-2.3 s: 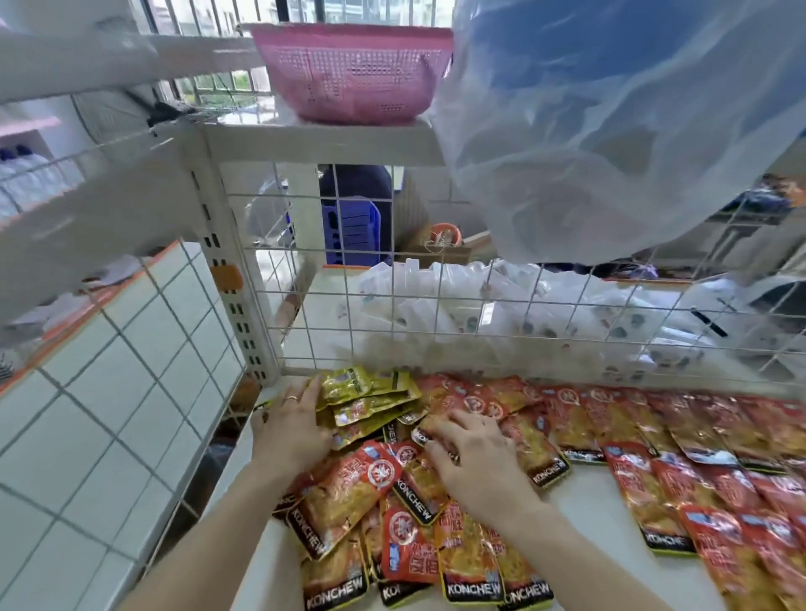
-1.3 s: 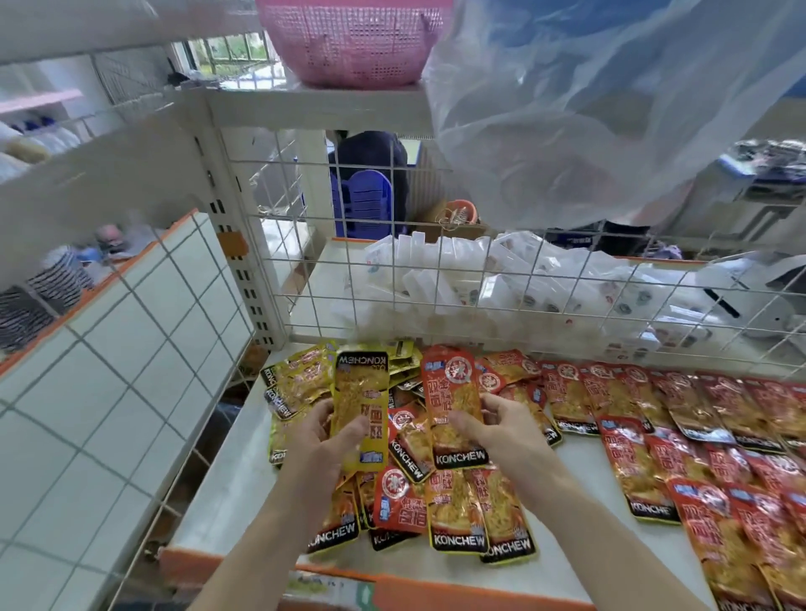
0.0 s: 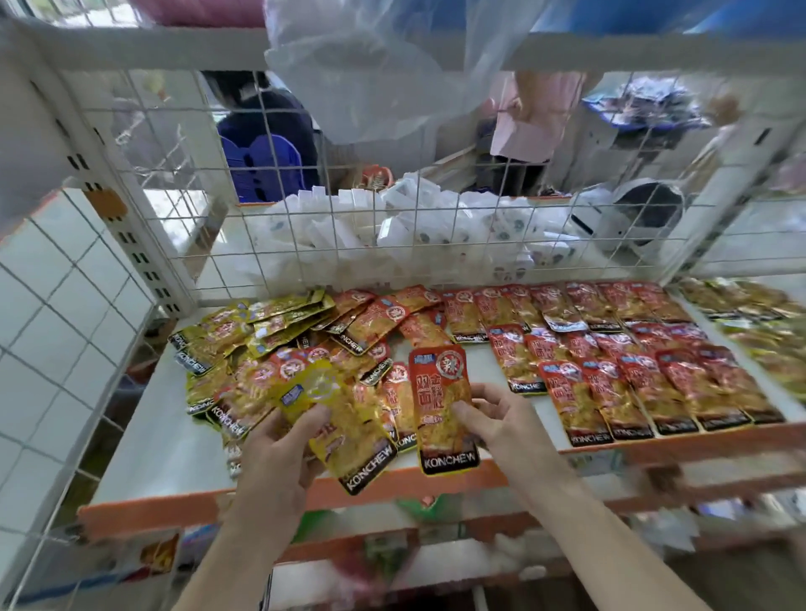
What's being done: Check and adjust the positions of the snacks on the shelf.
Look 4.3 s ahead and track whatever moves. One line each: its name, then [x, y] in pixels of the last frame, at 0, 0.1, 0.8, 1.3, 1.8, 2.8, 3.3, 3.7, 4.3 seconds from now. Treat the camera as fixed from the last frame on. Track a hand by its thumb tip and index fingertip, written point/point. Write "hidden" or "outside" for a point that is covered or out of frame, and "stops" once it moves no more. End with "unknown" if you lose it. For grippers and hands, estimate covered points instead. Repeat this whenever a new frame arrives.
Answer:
yellow KONCHEW snack packet: [338, 426] [356, 446] [448, 452] [494, 427] [501, 411] [524, 412] [522, 413] [522, 412] [670, 398]
red KONCHEW snack packet: [443, 409] [456, 430] [534, 440] [565, 413] [553, 407] [553, 404] [545, 406] [548, 399] [548, 399]
left hand: [344, 412]/[326, 405] [360, 417]/[350, 414] [453, 441]/[451, 420] [495, 419]/[490, 400] [506, 400]/[499, 386] [531, 404]/[512, 389] [531, 403]/[518, 386] [526, 403]/[514, 387] [668, 387]/[663, 373]
right hand: [453, 406]/[445, 400] [465, 425]/[458, 420] [541, 438]/[535, 422] [568, 412]/[564, 398] [559, 404]/[555, 388] [552, 398]/[556, 391] [547, 408]/[553, 387] [546, 416]/[536, 376] [725, 396]/[713, 358]

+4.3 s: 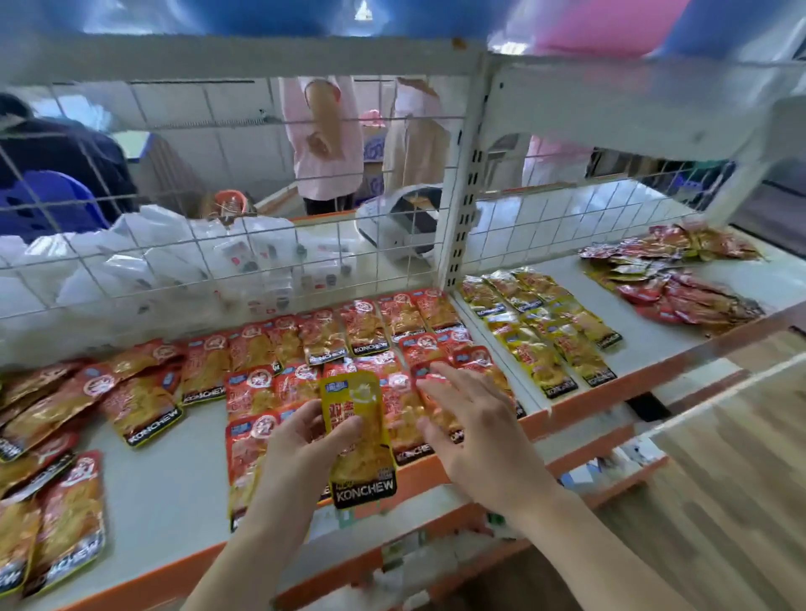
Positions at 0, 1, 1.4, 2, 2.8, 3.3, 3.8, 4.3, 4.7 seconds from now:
yellow KONCHEW snack packet: [358, 437] [621, 373] [617, 336] [626, 329] [609, 343] [616, 338] [609, 340] stops
left hand: [363, 422]/[359, 405] [628, 356]/[612, 352] [620, 322]/[599, 315] [624, 323]/[618, 317] [609, 341]/[589, 325] [627, 339]/[593, 321] [626, 333]/[594, 317] [686, 315]/[654, 296] [720, 299]/[688, 279]
right hand: [419, 418]/[412, 377] [672, 371]/[653, 340] [655, 330]/[641, 301] [658, 327]/[636, 304] [647, 340]/[617, 332] [640, 345]/[619, 336] [662, 330]/[636, 321] [710, 304]/[693, 286] [740, 291]/[735, 270]

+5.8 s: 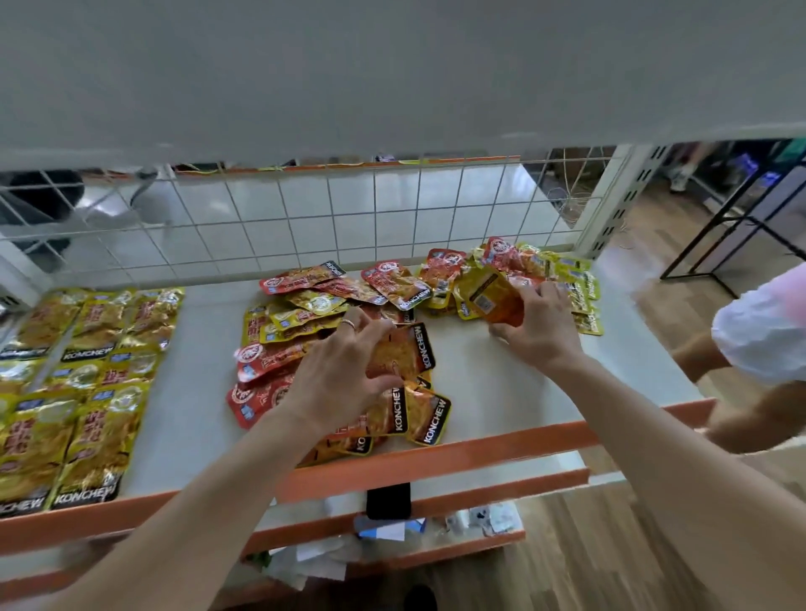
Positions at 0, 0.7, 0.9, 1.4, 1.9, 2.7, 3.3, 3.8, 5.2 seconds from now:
red KONCHEW snack packet: [393, 350] [369, 353] [361, 361] [277, 390] [103, 415] outside outside outside outside
red KONCHEW snack packet: [494, 297] [475, 339] [472, 354] [426, 368] [299, 388] [102, 474] outside outside outside
left hand: [406, 381]/[393, 321] [351, 361]/[351, 337] [344, 371]/[342, 345] [292, 360]/[291, 347] [121, 383]/[130, 369] outside outside outside outside
right hand: [490, 325]/[516, 291] [501, 339]/[475, 326] [482, 343]/[469, 340] [434, 367]/[449, 322] [297, 383]/[304, 363] [110, 463]/[93, 447] outside/[5, 480] outside outside

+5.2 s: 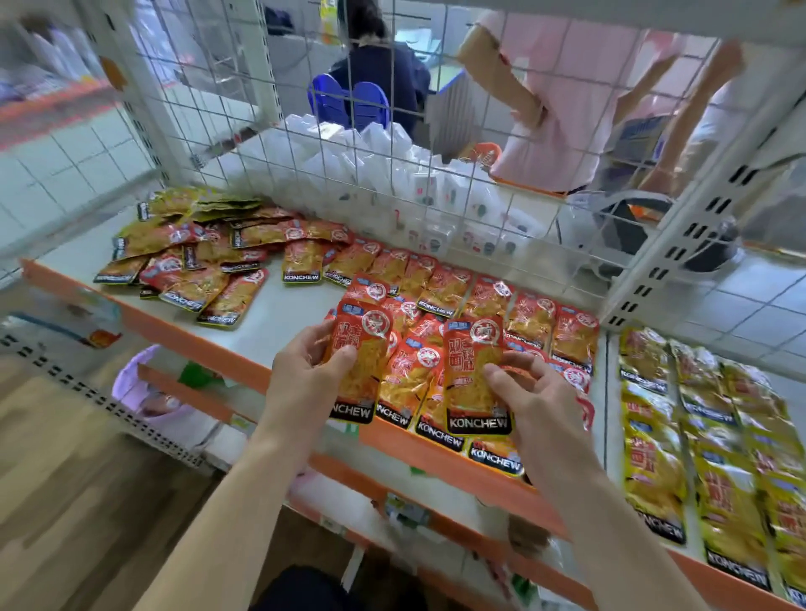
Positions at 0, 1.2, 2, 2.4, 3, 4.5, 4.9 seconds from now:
red KONCHEW snack packet: [358, 362] [308, 290] [322, 297] [323, 296] [325, 281] stops
red KONCHEW snack packet: [476, 375] [358, 309] [349, 313] [345, 321] [301, 328] [291, 333] [290, 333]
left hand: [353, 349]/[347, 323] [303, 275]/[307, 262] [323, 279]/[312, 276] [319, 274]/[311, 274] [275, 291]/[278, 280] [271, 317]/[286, 301] [261, 293]/[268, 267]
right hand: [479, 365]/[489, 356] [350, 294]/[369, 287] [344, 299]/[359, 288] [339, 307]/[356, 298] [296, 314]/[303, 303] [302, 308]/[319, 291] [284, 276]/[308, 253]

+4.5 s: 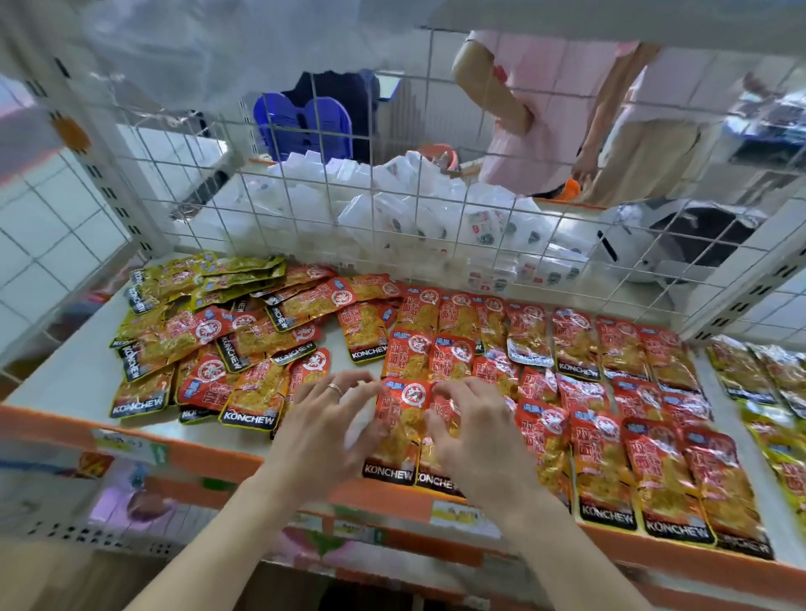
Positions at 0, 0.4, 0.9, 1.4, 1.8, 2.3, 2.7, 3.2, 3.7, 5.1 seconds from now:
red KONCHEW snack packet: [311, 304] [311, 304] [311, 303] [259, 300] [278, 313] [284, 301] [221, 287] [260, 336] [402, 402] [587, 381]
red KONCHEW snack packet: [364, 330] [364, 330] [335, 334] [308, 337] [312, 371] [316, 373] [334, 348] [358, 368] [507, 419] [688, 408]
left hand: [376, 420]/[378, 391] [356, 392]/[346, 355] [311, 358]/[321, 329] [261, 329]/[265, 313] [280, 331]/[295, 292] [291, 324]/[300, 274] [213, 247]/[241, 256] [267, 324]/[258, 304] [406, 385]/[407, 373] [579, 370]/[584, 357]
right hand: [424, 406]/[430, 378] [391, 372]/[401, 332] [330, 331]/[342, 273] [282, 350]/[298, 296] [304, 333]/[331, 314] [300, 363]/[310, 357] [321, 344]/[321, 332] [356, 360]/[346, 355] [519, 412]/[504, 402] [704, 409]/[701, 387]

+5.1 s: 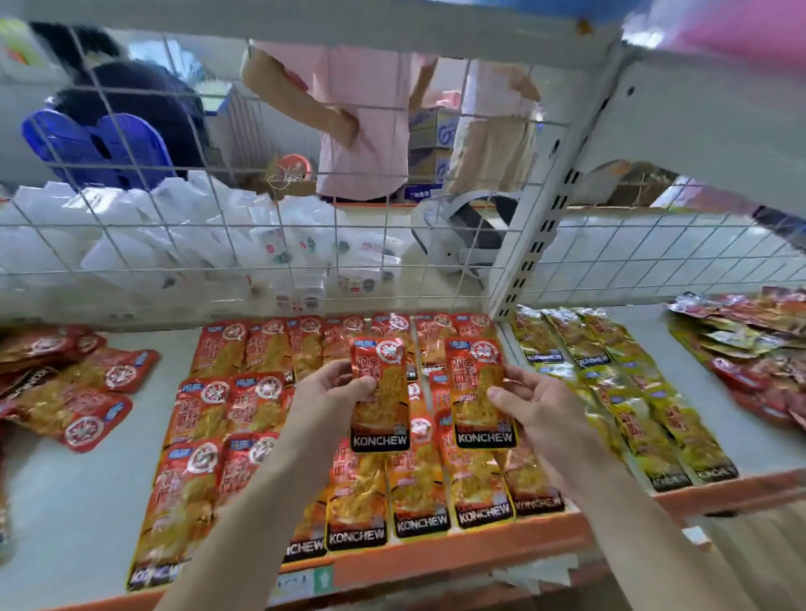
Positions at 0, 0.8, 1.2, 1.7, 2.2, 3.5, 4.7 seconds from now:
red KONCHEW snack packet: [379, 393] [434, 354] [438, 355] [438, 351] stops
red KONCHEW snack packet: [480, 392] [495, 353] [490, 351] [484, 349] stops
left hand: [374, 382]/[376, 368] [433, 342]/[433, 341] [439, 347]/[429, 339] [432, 337]/[415, 321] [433, 346]/[423, 342] [444, 371]/[436, 343] outside
right hand: [486, 391]/[486, 369] [502, 348]/[502, 331] [497, 342]/[500, 327] [493, 341]/[498, 326] [494, 346]/[499, 329] [482, 359]/[480, 329] [86, 489]/[92, 435]

